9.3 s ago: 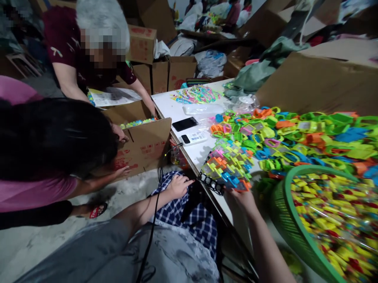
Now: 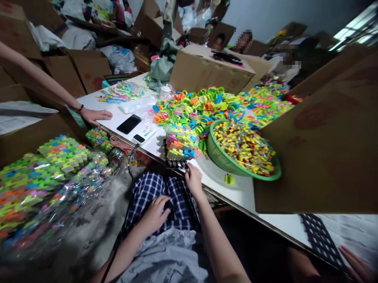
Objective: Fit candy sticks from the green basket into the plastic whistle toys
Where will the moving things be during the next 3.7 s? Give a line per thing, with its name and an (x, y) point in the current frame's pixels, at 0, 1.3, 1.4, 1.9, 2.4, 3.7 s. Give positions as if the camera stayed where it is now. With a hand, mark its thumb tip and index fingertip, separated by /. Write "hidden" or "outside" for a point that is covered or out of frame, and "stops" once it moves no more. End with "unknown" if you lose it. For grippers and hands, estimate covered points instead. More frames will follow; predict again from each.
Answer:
left hand: (167, 207)/(171, 198) (168, 187)/(172, 175) (159, 193)/(164, 183) (148, 197)/(154, 189) (171, 176)/(171, 164) (176, 160)/(179, 158)

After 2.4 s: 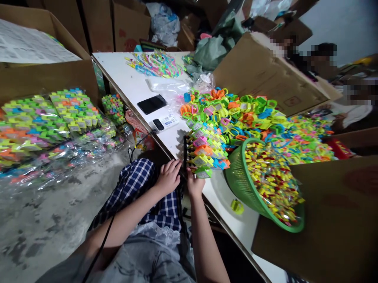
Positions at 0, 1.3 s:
left hand: (177, 177)/(181, 165) (187, 162)/(192, 161)

